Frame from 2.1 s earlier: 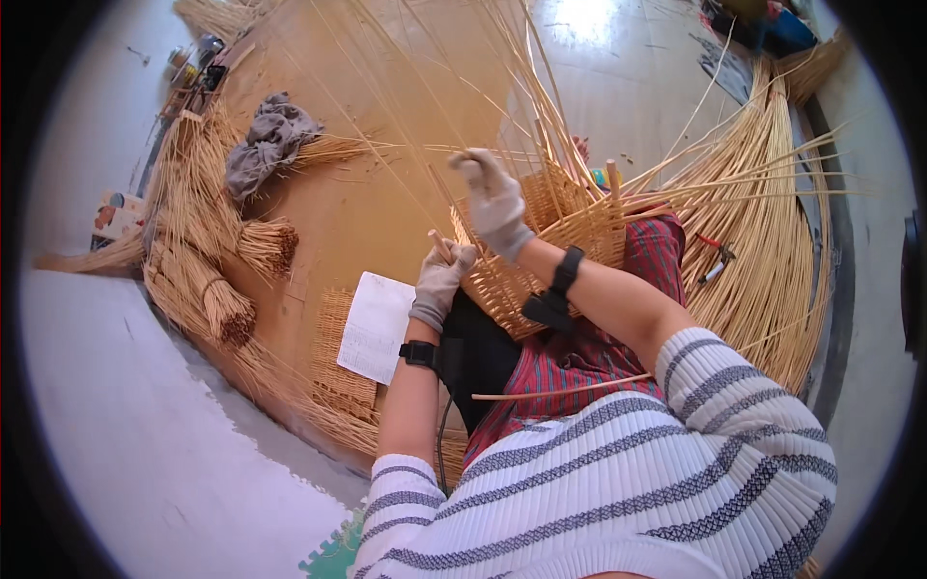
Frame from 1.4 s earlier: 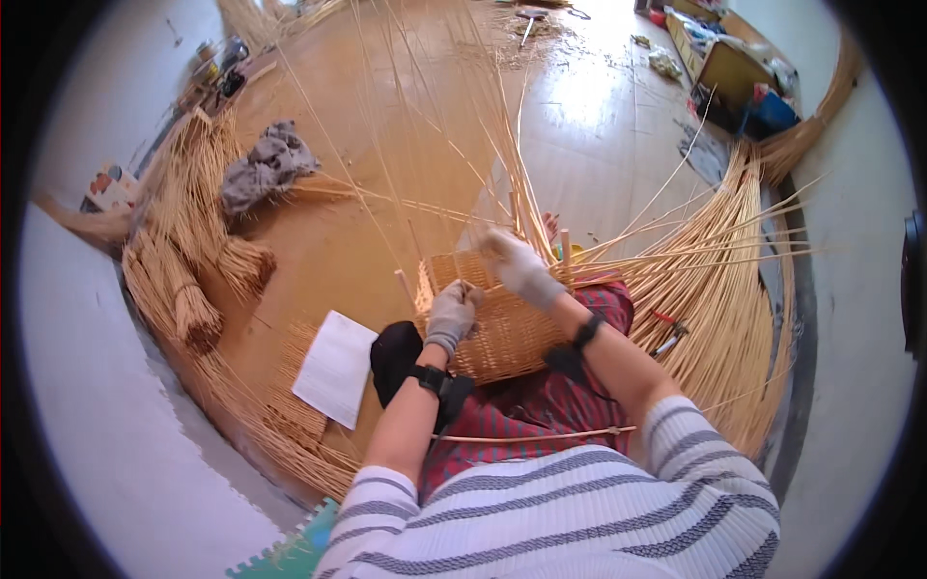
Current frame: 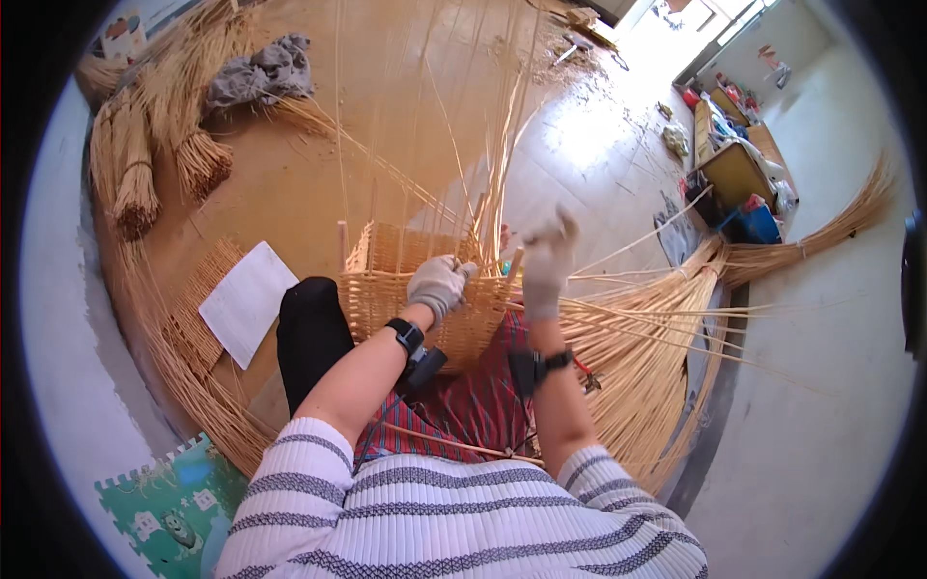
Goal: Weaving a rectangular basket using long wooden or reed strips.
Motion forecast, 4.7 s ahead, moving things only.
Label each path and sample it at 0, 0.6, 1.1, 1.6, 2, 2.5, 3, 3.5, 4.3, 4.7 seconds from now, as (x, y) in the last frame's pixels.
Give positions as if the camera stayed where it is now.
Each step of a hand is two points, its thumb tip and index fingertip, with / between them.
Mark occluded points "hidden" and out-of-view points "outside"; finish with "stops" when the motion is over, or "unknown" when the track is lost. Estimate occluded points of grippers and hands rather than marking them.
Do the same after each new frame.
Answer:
rectangular woven reed basket: (423, 297) (410, 294) (440, 290) (469, 288) (486, 353) (435, 297) (526, 307) (424, 284) (414, 309) (416, 315)
single long reed strip: (514, 456) (514, 456) (514, 456) (514, 456) (514, 456) (514, 456) (514, 456) (514, 456) (547, 452) (562, 364)
left hand: (471, 261)/(461, 275) (339, 203)/(330, 198) (433, 208)/(409, 234) (450, 513)/(503, 372) (512, 442)/(499, 311) (243, 209)/(207, 161) (423, 363)/(428, 207) (473, 267)/(479, 240) (437, 384)/(446, 358) (423, 358)/(421, 346)
right hand: (535, 232)/(541, 214) (405, 390)/(404, 370) (407, 321)/(414, 316) (455, 303)/(434, 305) (525, 325)/(544, 281) (585, 269)/(572, 257) (532, 360)/(559, 339) (474, 280)/(463, 273) (424, 459)/(420, 447) (500, 374)/(504, 361)

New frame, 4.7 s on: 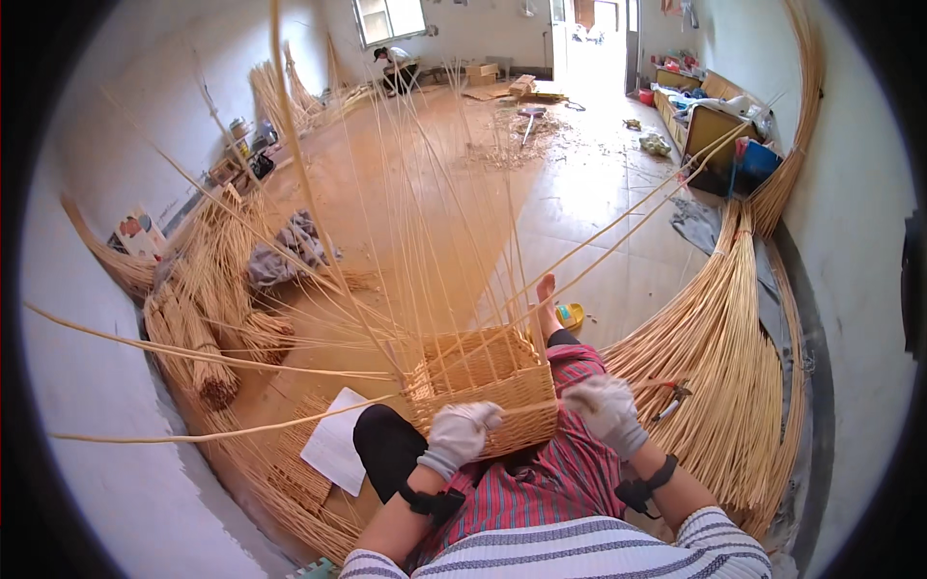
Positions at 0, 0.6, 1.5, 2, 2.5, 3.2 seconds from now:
rectangular woven reed basket: (482, 388) (478, 390) (474, 383) (469, 376) (470, 356) (469, 356)
single long reed strip: (637, 386) (634, 342) (518, 289) (628, 329) (611, 297) (620, 308)
left hand: (499, 420)/(496, 412) (494, 393)/(491, 381) (520, 366)/(524, 378) (532, 376)/(517, 347) (538, 334)/(515, 301) (540, 336)/(521, 307)
right hand: (566, 407)/(567, 396) (621, 340)/(622, 337) (515, 303)/(516, 294) (567, 347)/(572, 342) (603, 301)/(583, 303) (616, 304)/(597, 305)

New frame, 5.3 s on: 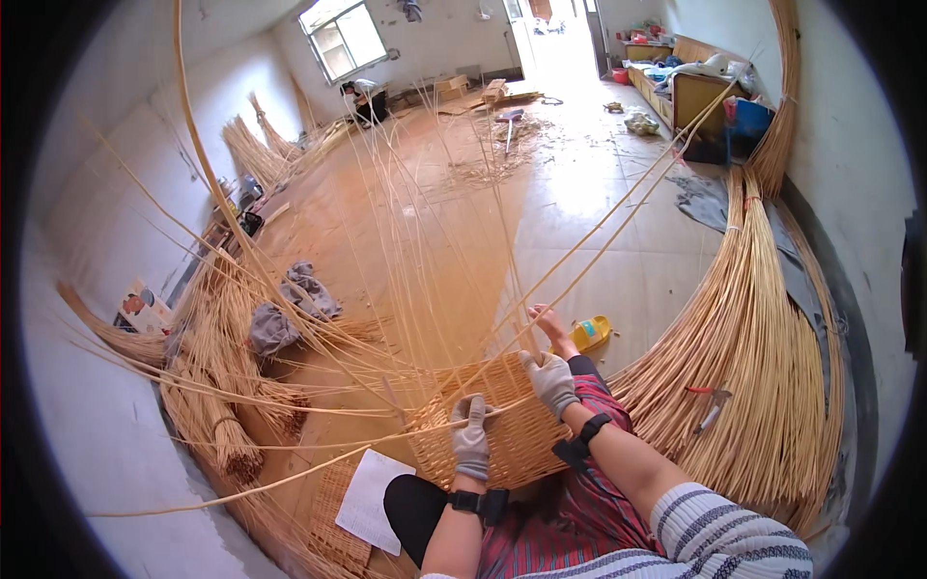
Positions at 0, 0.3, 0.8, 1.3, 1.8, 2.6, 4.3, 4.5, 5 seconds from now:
rectangular woven reed basket: (485, 423) (484, 421) (491, 434) (483, 423) (495, 427) (479, 437) (499, 431) stops
single long reed strip: (521, 318) (521, 311) hidden hidden hidden (552, 276) stops
left hand: (478, 399)/(480, 400) (475, 399)/(478, 400) (457, 388)/(459, 391) (480, 292)/(474, 288) (535, 353)/(524, 326) (511, 479)/(499, 441) (535, 485)/(531, 455) (532, 486)/(526, 456) (523, 483)/(518, 447)
right hand: (523, 353)/(528, 367) (521, 354)/(526, 365) (498, 398)/(515, 377) (503, 364)/(511, 359) (512, 353)/(514, 351) (527, 358)/(526, 352) (707, 472)/(715, 462) (739, 456)/(745, 447) (781, 471)/(785, 477)

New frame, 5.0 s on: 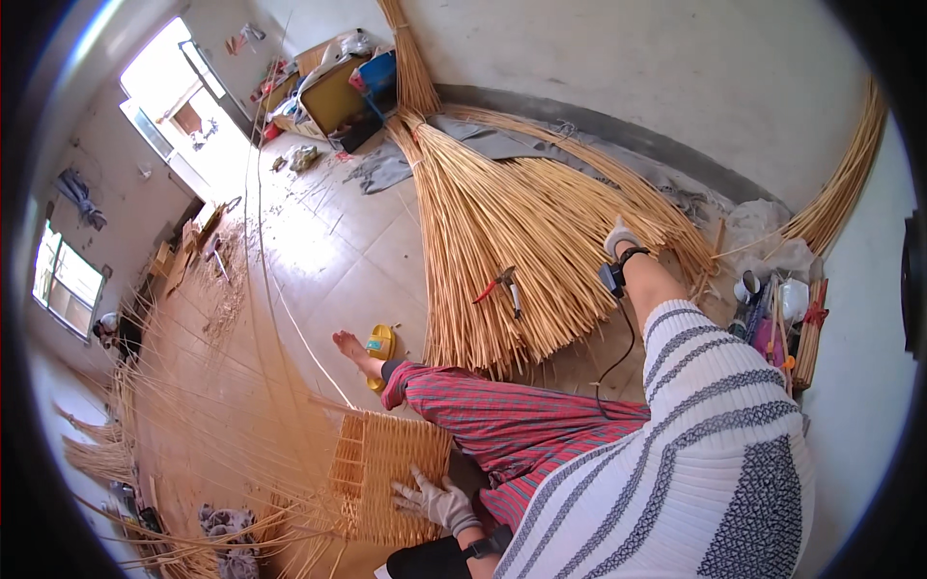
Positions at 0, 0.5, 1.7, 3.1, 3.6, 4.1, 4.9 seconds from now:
right hand: (622, 254)/(629, 253) (613, 232)/(620, 232) (622, 225)/(626, 219) (598, 219)/(609, 216) (616, 214)/(622, 215) (575, 361)/(568, 355) (555, 391)/(556, 382)

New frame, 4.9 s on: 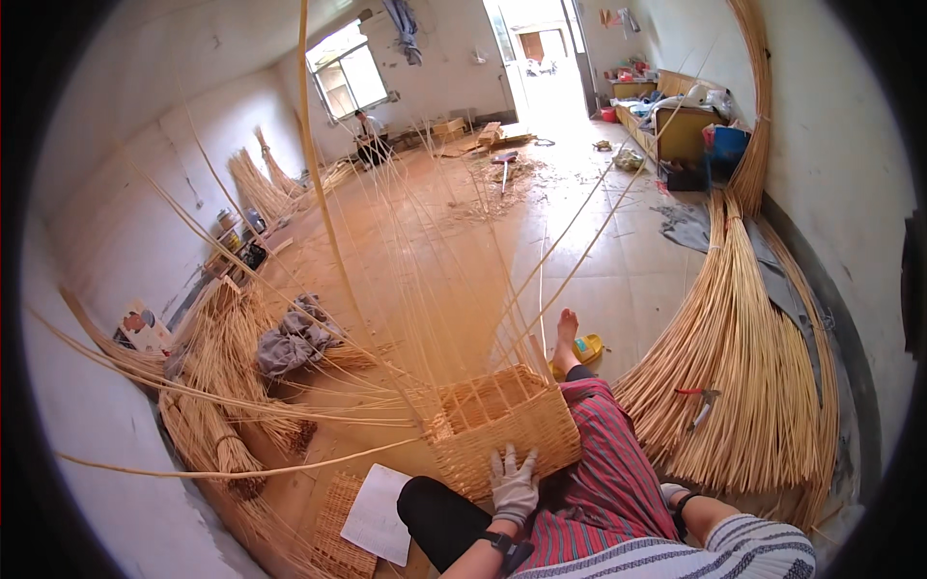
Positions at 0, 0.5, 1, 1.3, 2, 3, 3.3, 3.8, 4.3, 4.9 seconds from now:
right hand: (643, 505)/(649, 500) (651, 512)/(657, 510) (647, 505)/(653, 506) (658, 509)/(658, 503) (462, 323)/(466, 308) (752, 429)/(765, 422) (799, 441)/(804, 443) (663, 499)/(663, 492) (665, 504)/(671, 501) (653, 508)/(657, 506)

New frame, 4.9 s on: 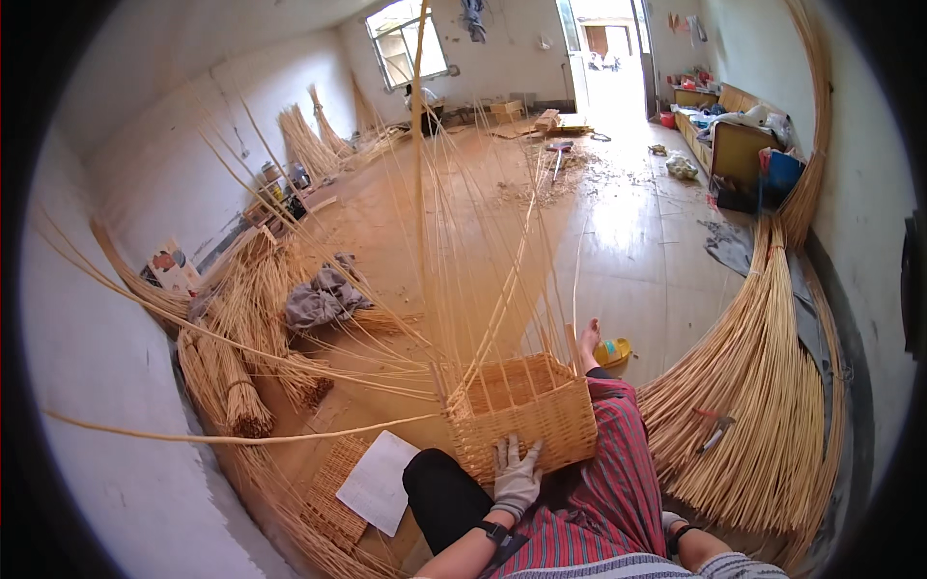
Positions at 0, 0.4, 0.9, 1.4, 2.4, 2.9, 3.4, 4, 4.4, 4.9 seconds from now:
rectangular woven reed basket: (520, 415) (520, 413) (521, 412) (524, 419) (526, 423) (537, 412) (553, 420) (538, 416) (547, 412) (549, 403)
right hand: (644, 525)/(648, 523) (641, 523)/(647, 523) (637, 524)/(643, 527) (635, 525)/(639, 521) (652, 498)/(651, 495) (645, 534)/(645, 530) (636, 538)/(634, 533) (640, 516)/(639, 513) (693, 464)/(698, 467) (704, 453)/(709, 460)

